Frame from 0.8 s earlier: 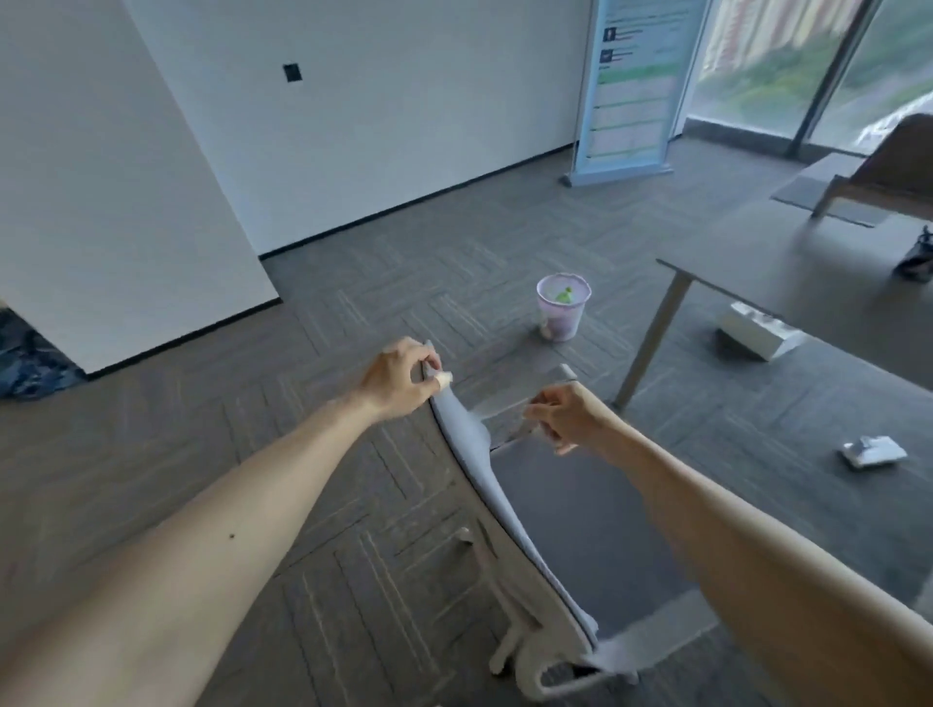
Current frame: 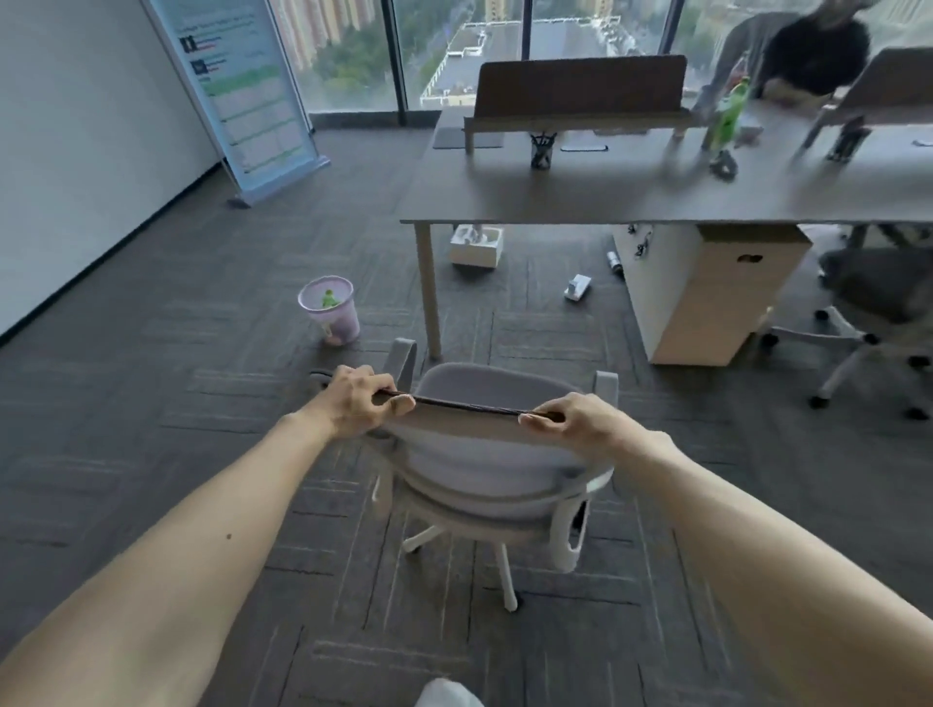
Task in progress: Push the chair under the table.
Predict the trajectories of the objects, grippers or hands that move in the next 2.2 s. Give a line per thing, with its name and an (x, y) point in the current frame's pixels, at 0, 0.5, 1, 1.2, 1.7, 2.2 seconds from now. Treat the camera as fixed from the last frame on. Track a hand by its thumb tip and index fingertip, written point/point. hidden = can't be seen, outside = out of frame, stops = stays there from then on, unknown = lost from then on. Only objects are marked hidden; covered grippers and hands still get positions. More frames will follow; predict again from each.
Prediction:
gray office chair: (488, 466) (444, 415) (494, 320) (527, 278) (567, 216) (587, 190)
left hand: (413, 398)/(394, 403) (413, 349)/(389, 358) (480, 258)/(456, 272) (517, 225)/(494, 241) (569, 170)/(545, 189) (589, 146)/(564, 165)
right hand: (516, 415)/(524, 428) (520, 370)/(524, 374) (568, 279)/(574, 285) (599, 244)/(604, 250) (633, 186)/(631, 191) (645, 157)/(643, 162)

